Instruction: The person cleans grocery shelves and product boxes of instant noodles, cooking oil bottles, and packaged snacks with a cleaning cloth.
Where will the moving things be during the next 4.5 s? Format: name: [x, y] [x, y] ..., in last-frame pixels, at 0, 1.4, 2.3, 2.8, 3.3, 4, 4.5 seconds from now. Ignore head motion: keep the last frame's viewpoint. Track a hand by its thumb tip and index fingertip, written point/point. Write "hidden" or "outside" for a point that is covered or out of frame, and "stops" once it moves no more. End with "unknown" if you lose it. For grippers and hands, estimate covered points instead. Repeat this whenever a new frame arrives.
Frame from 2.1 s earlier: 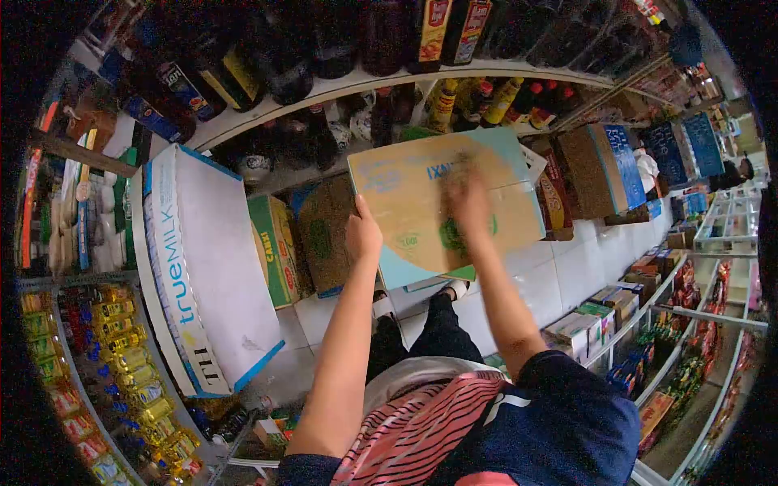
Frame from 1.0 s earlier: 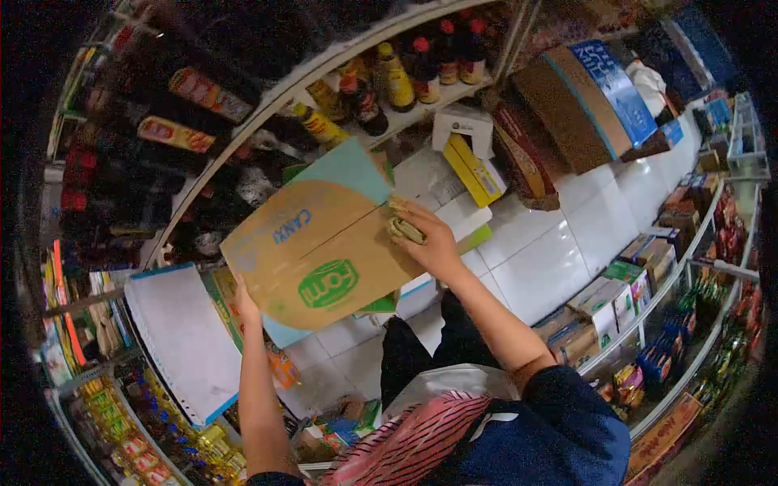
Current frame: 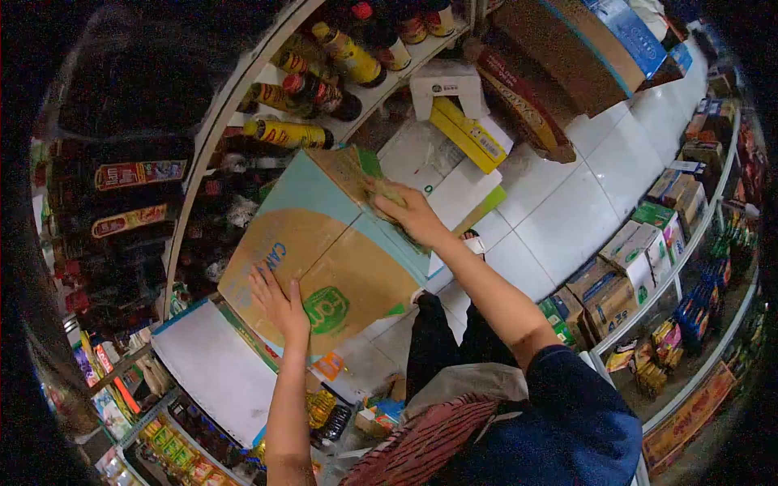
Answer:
olive-green cleaning cloth: [384, 194] [237, 281] [264, 282] [230, 296] [275, 334] [283, 354] [299, 344]
left hand: [293, 281]/[263, 263] [266, 296]/[241, 285] [257, 281]/[255, 273] [220, 293]/[214, 281] [264, 330]/[263, 314] [276, 350]/[272, 335] [292, 341]/[291, 327]
right hand: [377, 201]/[370, 189] [253, 303]/[243, 274] [273, 308]/[259, 290] stops

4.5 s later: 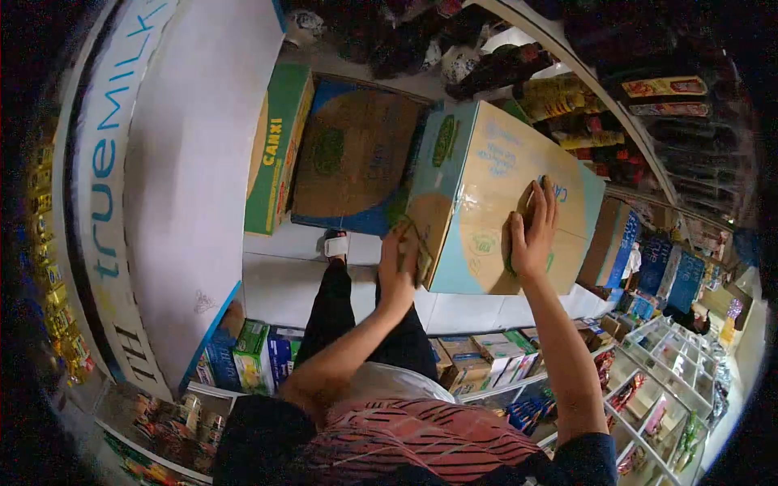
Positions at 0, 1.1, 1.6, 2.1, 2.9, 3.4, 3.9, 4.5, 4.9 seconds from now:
olive-green cleaning cloth: [412, 247] [441, 276] [505, 289] [548, 384] [522, 464] [542, 484] outside outside [549, 473]
left hand: [419, 237]/[407, 216] [447, 264]/[434, 238] [505, 292]/[514, 277] [568, 375]/[560, 370] [540, 435]/[535, 433] [573, 436]/[581, 436] [572, 445]/[572, 444] [579, 456]/[581, 456] [570, 431]/[577, 430]

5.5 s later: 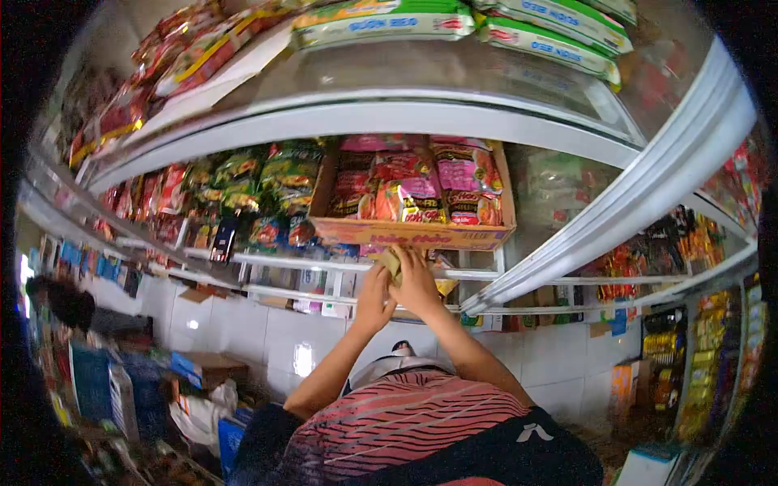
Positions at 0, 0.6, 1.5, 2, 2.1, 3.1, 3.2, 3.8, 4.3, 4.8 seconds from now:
olive-green cleaning cloth: [390, 261] [394, 259] [384, 255] [523, 334] [535, 334] [596, 261] [605, 273] [573, 384] [666, 340] hidden
left hand: [397, 294]/[389, 269] [381, 265]/[379, 255] [384, 262]/[380, 252] [517, 336]/[516, 325] [529, 342]/[529, 332] [536, 309]/[531, 290] [536, 309]/[532, 291] outside [670, 396]/[670, 385] unknown
right hand: [395, 278]/[400, 247] [467, 307]/[469, 281] [471, 307]/[472, 294] [514, 362]/[526, 328] [528, 356]/[539, 329] [586, 270]/[589, 259] [596, 279]/[599, 270] [566, 389]/[571, 382] [661, 348]/[667, 334] unknown

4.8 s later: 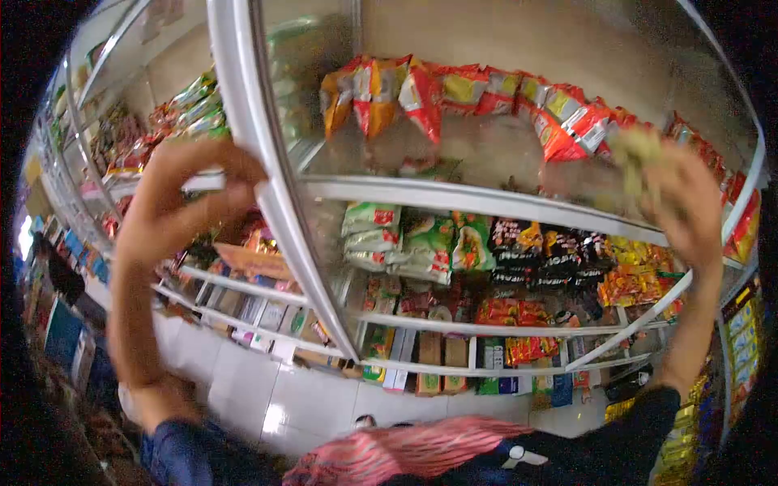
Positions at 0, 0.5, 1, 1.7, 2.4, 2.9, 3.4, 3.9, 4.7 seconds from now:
olive-green cleaning cloth: [641, 168] [386, 146] [344, 158] [421, 163] [505, 146] [508, 126] [517, 119] [502, 124] [572, 199]
left hand: [253, 211]/[254, 189] [359, 204]/[342, 167] [350, 202]/[333, 177] [351, 203]/[342, 172] [347, 195]/[342, 174] [381, 185]/[374, 167] [380, 183]/[379, 170] [379, 183]/[372, 169] [379, 197]/[379, 170]
right hand: [649, 191]/[647, 165] [384, 169]/[375, 147] [347, 165]/[334, 151] [417, 176]/[403, 144] [486, 148]/[496, 126] [493, 133]/[498, 117] [503, 124]/[510, 113] [485, 121]/[492, 117] [561, 199]/[567, 180]

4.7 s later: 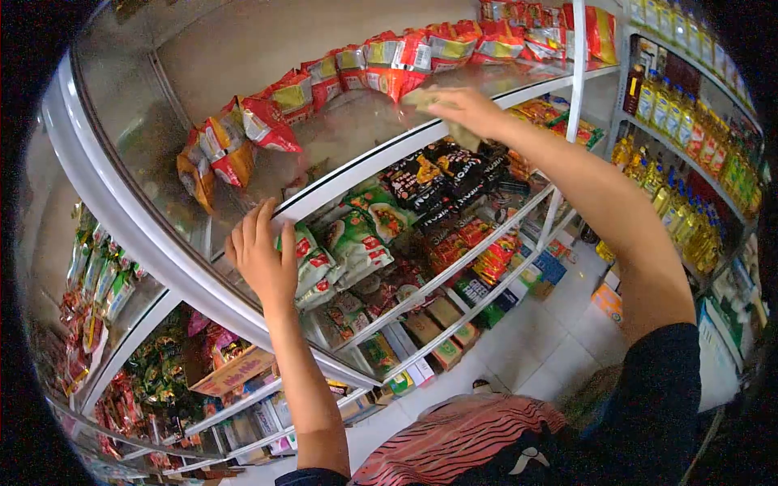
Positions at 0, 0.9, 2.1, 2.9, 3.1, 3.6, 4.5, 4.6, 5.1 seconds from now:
olive-green cleaning cloth: [438, 112] [495, 89] [520, 80] [306, 167] [371, 175] [270, 219] [224, 210] [223, 200] [242, 214]
left hand: [287, 223]/[271, 201] [265, 226]/[258, 212] [266, 213]/[259, 209] [375, 167]/[337, 121] [376, 174]/[358, 136] [265, 243]/[251, 216] [217, 213]/[208, 211] [215, 214]/[210, 217] [231, 220]/[223, 221]
right hand: [429, 117]/[424, 102] [476, 82]/[478, 83] [527, 65]/[520, 73] [348, 142]/[327, 121] [413, 90]/[403, 85] [424, 102]/[420, 102] [421, 131]/[409, 122] stops

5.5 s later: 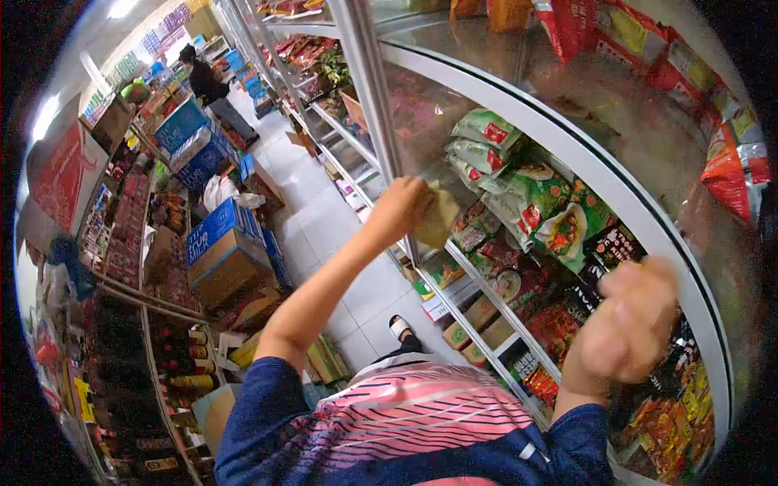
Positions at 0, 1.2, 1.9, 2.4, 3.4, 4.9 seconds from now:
olive-green cleaning cloth: [435, 215] [443, 205] [489, 255] [522, 277] [503, 268] [549, 301]
left hand: [427, 200]/[421, 192] [446, 213]/[451, 198] [467, 223]/[470, 203] stops
right hand: [601, 307]/[611, 279] [522, 306]/[523, 301] [467, 253]/[477, 244] [493, 265]/[505, 254] [487, 275]/[500, 268] [531, 301]/[542, 299]

